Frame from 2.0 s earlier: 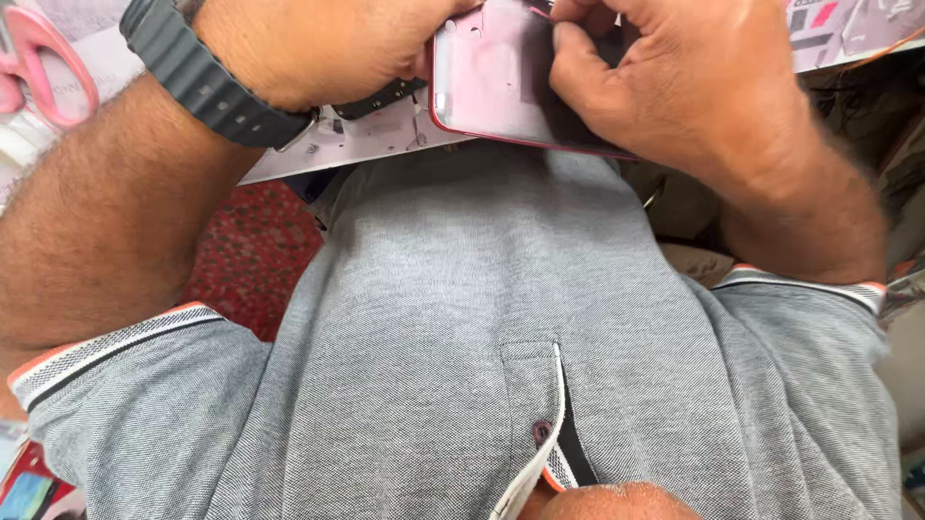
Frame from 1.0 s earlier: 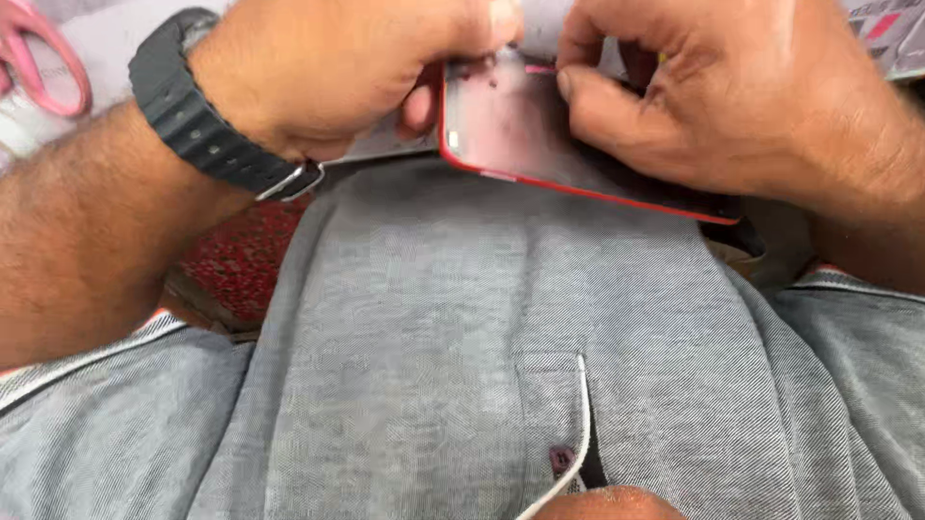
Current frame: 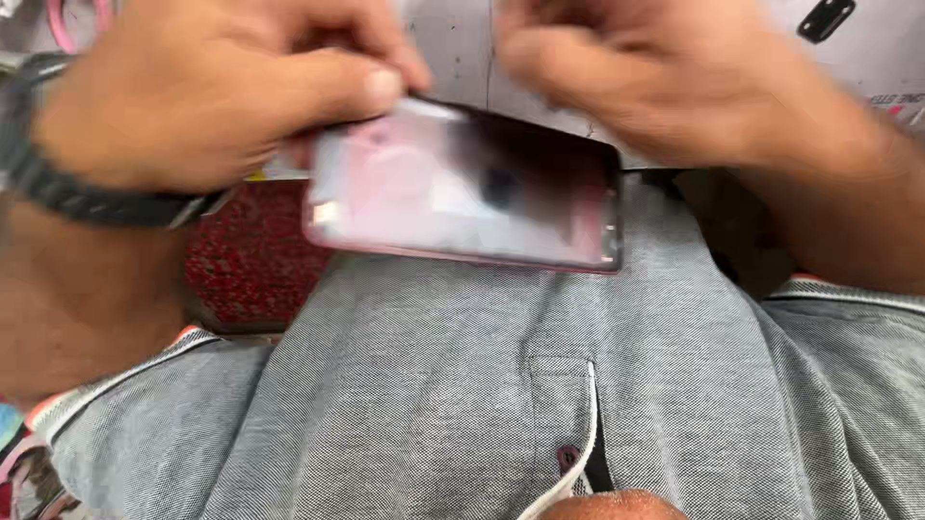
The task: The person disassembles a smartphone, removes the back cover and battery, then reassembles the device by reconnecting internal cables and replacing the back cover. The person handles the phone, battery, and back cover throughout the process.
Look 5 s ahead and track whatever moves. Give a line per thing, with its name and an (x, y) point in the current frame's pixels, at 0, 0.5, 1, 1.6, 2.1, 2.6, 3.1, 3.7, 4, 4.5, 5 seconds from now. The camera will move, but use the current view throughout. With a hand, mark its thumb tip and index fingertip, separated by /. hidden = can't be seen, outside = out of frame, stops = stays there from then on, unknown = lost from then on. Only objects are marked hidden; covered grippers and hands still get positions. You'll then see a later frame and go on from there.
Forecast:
red phone back cover: (465, 185) (609, 86) (568, 125) (548, 113) (557, 121) (564, 132) (574, 150) (600, 165) (601, 168) (602, 172) (581, 151)
thin pink side button strip: (576, 71) (633, 28) hidden hidden hidden hidden hidden hidden hidden hidden (575, 89)
left hand: (408, 94)/(429, 92) outside (480, 174)/(507, 23) (506, 167)/(499, 18) (525, 175)/(509, 6) (538, 178)/(516, 21) (523, 177)/(522, 38) (508, 153)/(526, 33) (507, 148)/(528, 32) (509, 154)/(531, 25) (525, 202)/(518, 38)
right hand: (513, 69)/(513, 92) (643, 42)/(645, 65) (613, 95)/(604, 111) (605, 77)/(615, 83) (579, 87)/(594, 91) (577, 81)/(589, 87) (584, 91)/(596, 101) (608, 96)/(623, 119) (609, 99)/(620, 122) (612, 105)/(624, 129) (601, 110)/(624, 97)

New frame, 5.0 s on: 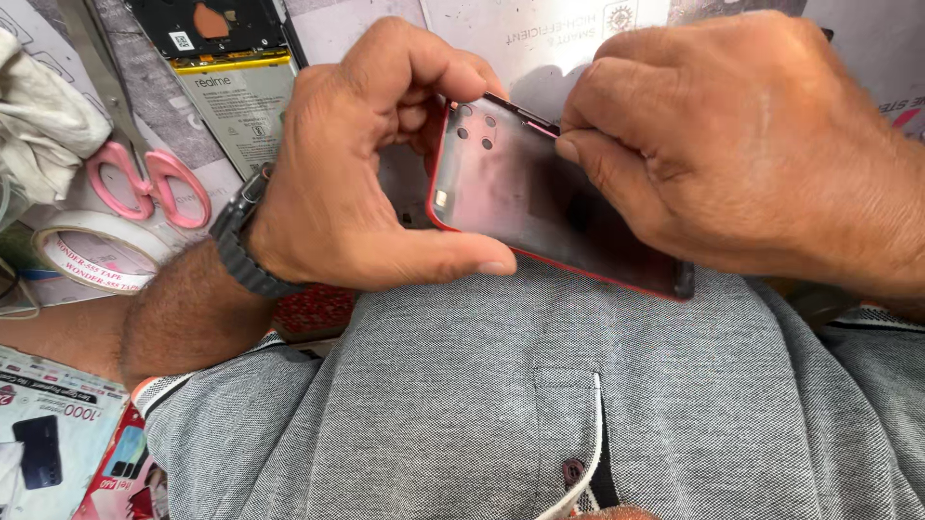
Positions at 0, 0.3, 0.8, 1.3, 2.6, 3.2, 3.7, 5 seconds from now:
red phone back cover: (556, 199) (545, 186) (538, 189) (534, 188) (546, 197) (542, 188) (551, 187) (575, 220)
thin pink side button strip: (542, 129) (527, 109) (520, 108) hidden (520, 129) (516, 119) (515, 114) (541, 159)
left hand: (502, 263)/(463, 96) (520, 266)/(455, 103) (517, 269)/(453, 107) (517, 263)/(450, 108) (497, 266)/(440, 100) (497, 260)/(436, 99) (474, 251)/(423, 91) (504, 167)/(493, 173)
right hand: (574, 148)/(598, 129) (548, 125)/(590, 111) (540, 119)/(587, 105) (539, 103)/(587, 108) (606, 114)/(607, 97) (580, 157)/(563, 129) (599, 142)/(591, 101) (594, 145)/(584, 147)

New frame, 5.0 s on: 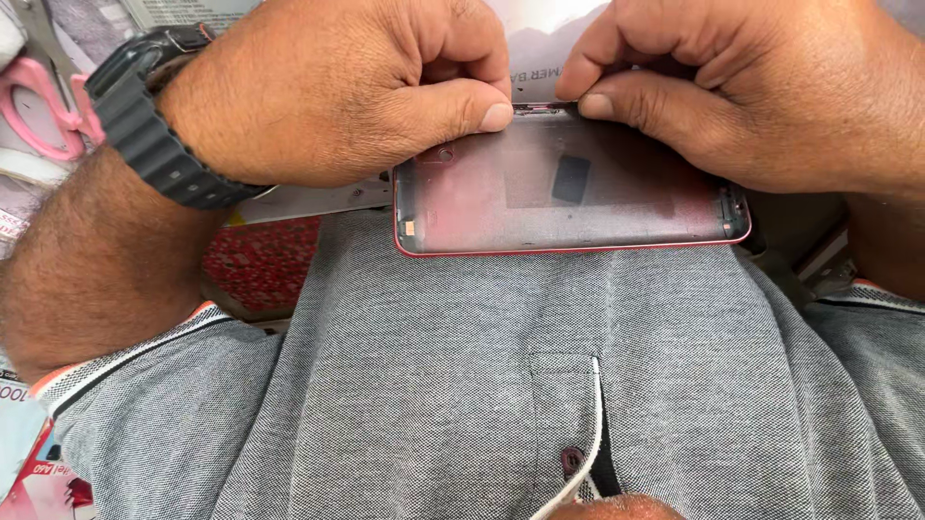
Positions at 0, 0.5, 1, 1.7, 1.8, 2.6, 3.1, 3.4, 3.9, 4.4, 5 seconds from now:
red phone back cover: (569, 179) (555, 178) (554, 176) (545, 143) (546, 143) (555, 152) (556, 148) (556, 147) (556, 141) (559, 148) (570, 121)
thin pink side button strip: (538, 110) (535, 105) (535, 100) (542, 68) (540, 69) (517, 75) (523, 67) (523, 62) (533, 47) (532, 49) (536, 21)
left hand: (501, 113)/(487, 121) (505, 102)/(483, 112) (509, 105)/(488, 105) (465, 62)/(484, 49) (465, 57)/(486, 43) (465, 67)/(493, 74) (479, 65)/(505, 67) (480, 59)/(501, 61) (491, 42)/(516, 45) (511, 50)/(515, 57) (510, 7)/(517, 28)
right hand: (593, 100)/(581, 103) (572, 125)/(574, 80) (572, 111)/(583, 82) (584, 73)/(593, 65) (585, 74)/(594, 66) (566, 71)/(576, 55) (581, 67)/(588, 68) (577, 60)/(591, 70) (571, 53)/(619, 68) (563, 54)/(614, 64) (559, 28)/(609, 40)

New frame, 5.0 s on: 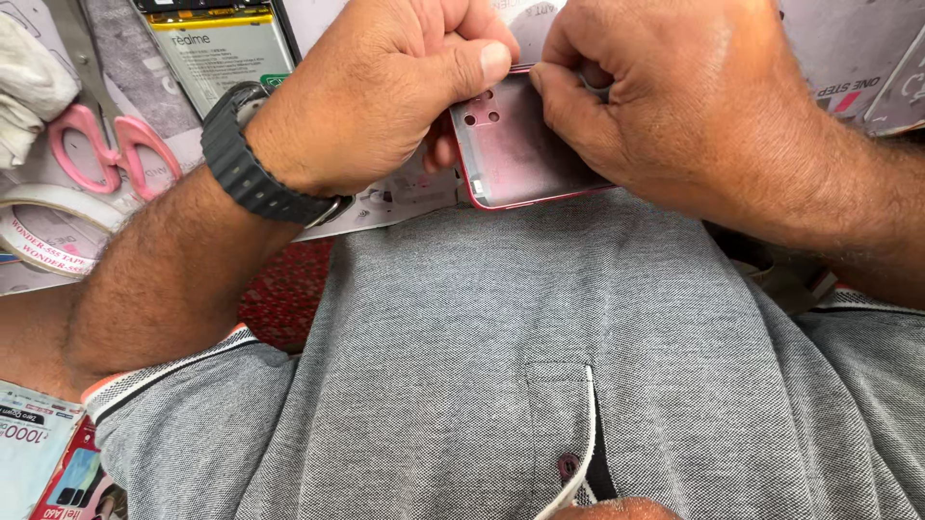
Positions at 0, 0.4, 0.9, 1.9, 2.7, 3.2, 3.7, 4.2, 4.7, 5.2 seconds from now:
red phone back cover: (556, 150) (558, 150) (561, 149) (574, 165) (579, 173) (571, 152) (562, 144) (549, 165) (550, 170) (558, 145)
thin pink side button strip: (520, 68) (522, 69) (524, 69) (525, 86) (510, 113) (520, 97) (524, 76) (531, 92) (534, 96) (533, 83)
left hand: (497, 58)/(505, 74) (498, 49)/(510, 74) (497, 49)/(510, 75) (504, 62)/(507, 93) (486, 92)/(492, 122) (374, 86)/(376, 84) (490, 100)/(493, 74) (506, 102)/(491, 106) (509, 102)/(498, 104) (494, 63)/(491, 95)
right hand: (541, 72)/(585, 80) (547, 71)/(585, 82) (552, 72)/(584, 85) (549, 93)/(585, 78) (544, 120)/(556, 109) (541, 99)/(553, 76) (542, 86)/(558, 55) (556, 118)/(543, 83) (568, 114)/(573, 91) (587, 94)/(595, 77)

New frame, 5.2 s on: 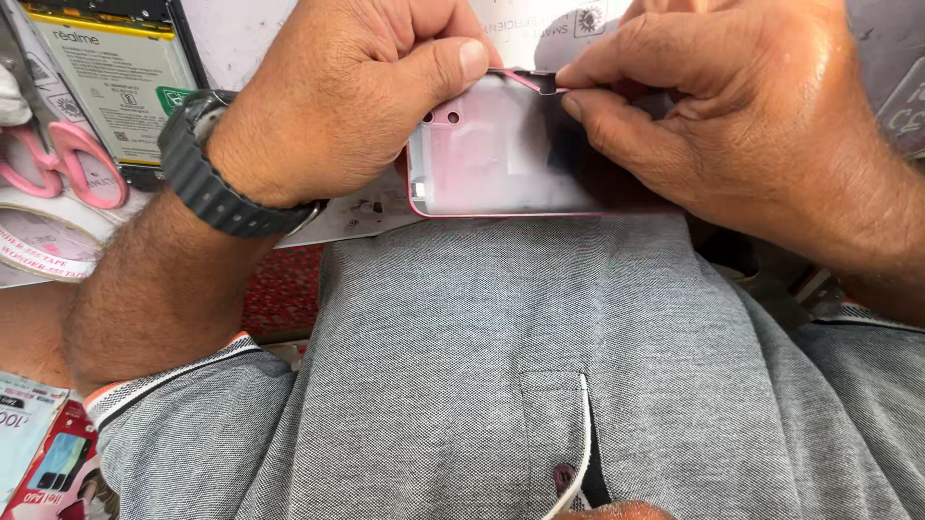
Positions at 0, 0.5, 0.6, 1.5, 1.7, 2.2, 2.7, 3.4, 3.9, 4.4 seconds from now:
red phone back cover: (546, 147) (513, 118) (506, 106) (537, 121) (541, 122) (548, 124) (555, 131) (559, 133) (557, 140) (559, 164)
thin pink side button strip: (523, 81) (499, 67) (499, 55) (508, 52) (515, 45) (521, 48) (523, 56) (542, 55) (535, 69) (528, 83)
left hand: (482, 57)/(478, 92) (454, 103)/(424, 35) (442, 163)/(412, 22) (415, 131)/(438, 82) (424, 122)/(447, 80) (424, 130)/(447, 80) (442, 140)/(454, 112) (452, 131)/(455, 117) (454, 146)/(464, 111) (458, 139)/(463, 124)
right hand: (578, 95)/(588, 78) (543, 81)/(554, 71) (543, 79)/(555, 70) (563, 65)/(563, 59) (569, 62)/(572, 54) (582, 63)/(585, 61) (585, 68)/(595, 61) (602, 84)/(621, 47) (568, 74)/(595, 59) (555, 92)/(580, 74)

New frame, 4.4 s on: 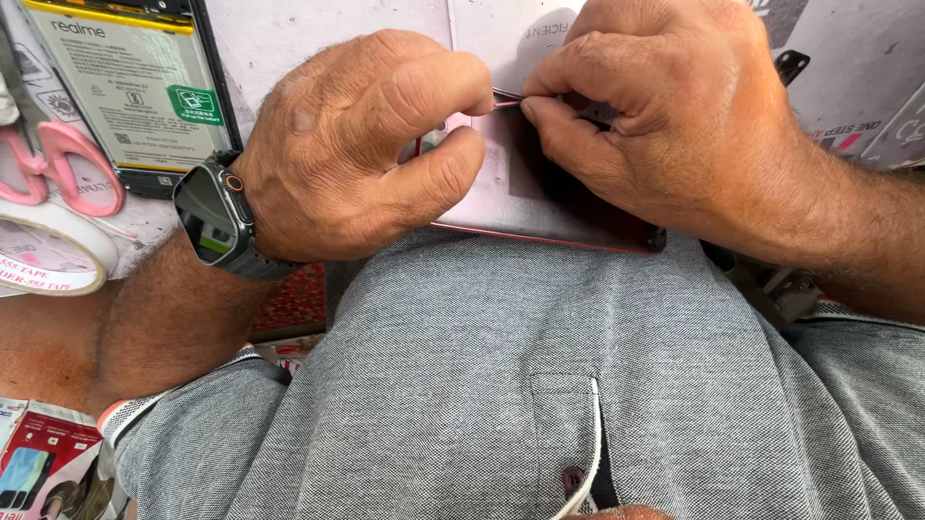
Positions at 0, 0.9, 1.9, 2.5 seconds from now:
red phone back cover: (535, 173) (539, 183) (537, 188) (539, 193)
left hand: (447, 151)/(453, 141) (473, 152)/(474, 138) (456, 169)/(455, 165) (455, 172)/(455, 171)
right hand: (530, 111)/(552, 96) (525, 122)/(545, 102) (518, 131)/(542, 104) (521, 135)/(548, 113)

